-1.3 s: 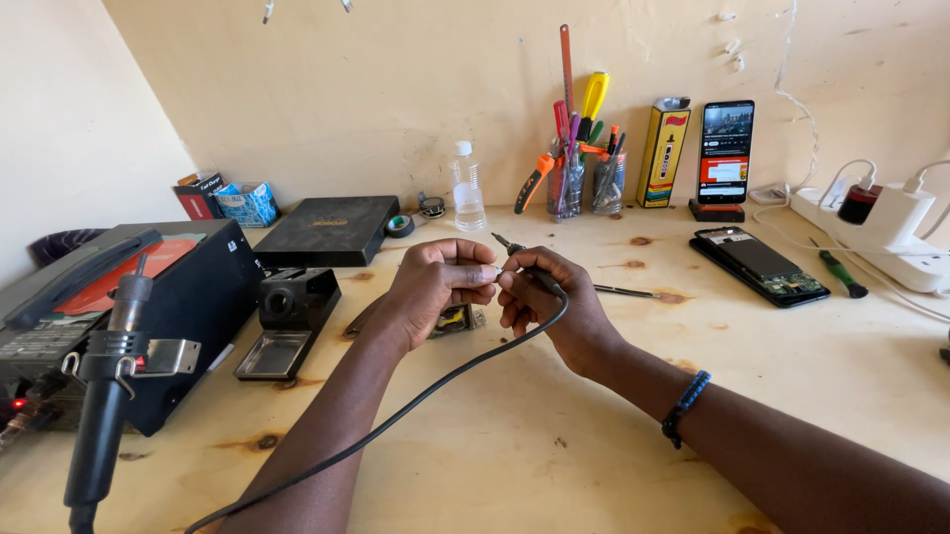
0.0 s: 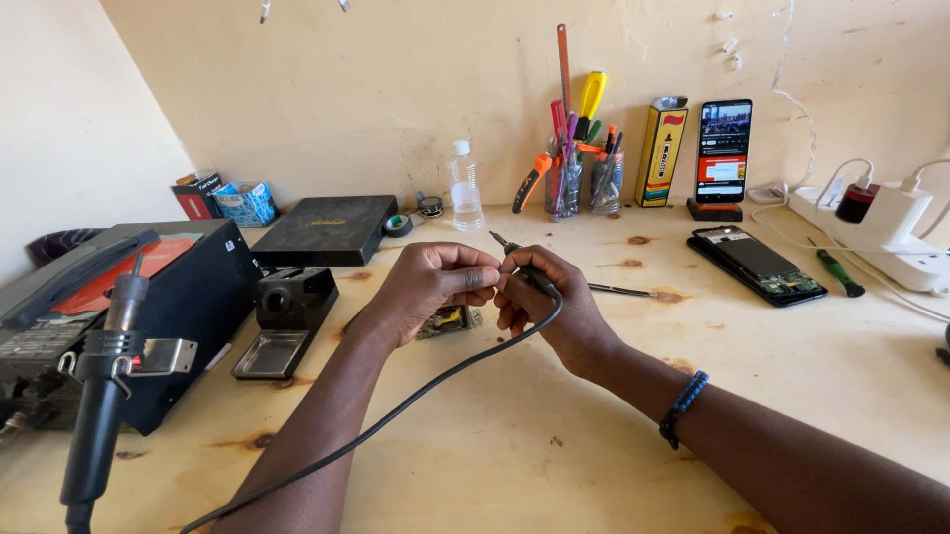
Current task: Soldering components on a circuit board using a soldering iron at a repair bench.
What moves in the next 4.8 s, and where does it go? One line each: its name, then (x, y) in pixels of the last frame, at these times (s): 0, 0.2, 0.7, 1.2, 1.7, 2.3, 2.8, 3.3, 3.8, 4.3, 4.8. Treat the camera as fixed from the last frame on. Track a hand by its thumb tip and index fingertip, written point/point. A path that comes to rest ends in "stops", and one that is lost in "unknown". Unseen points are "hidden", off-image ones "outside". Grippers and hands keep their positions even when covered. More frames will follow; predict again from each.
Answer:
black corded soldering iron: (528, 267) (525, 269) (528, 269) (528, 232) (505, 178) (487, 172) (482, 191) (476, 196) (478, 200) (473, 205) (471, 207)
short thin piece of wire: (499, 271) (488, 275) hidden hidden hidden hidden hidden hidden (439, 279) stops
left hand: (496, 277)/(496, 267) (484, 274)/(485, 268) (453, 290)/(450, 280) (399, 296)/(398, 288) (402, 337)/(399, 327) (397, 286)/(404, 274) (416, 294)/(427, 278) (419, 279)/(417, 272) (430, 290)/(431, 278) (435, 285)/(436, 271) (428, 289)/(436, 276)
right hand: (498, 279)/(497, 272) (494, 280)/(493, 275) (500, 265)/(491, 272) (516, 207)/(510, 251) (472, 111)/(496, 177) (466, 173)/(470, 169) (465, 184)/(465, 183) (460, 190)/(459, 187) (465, 194)/(464, 189) (464, 201)/(463, 200) (454, 200)/(456, 204)

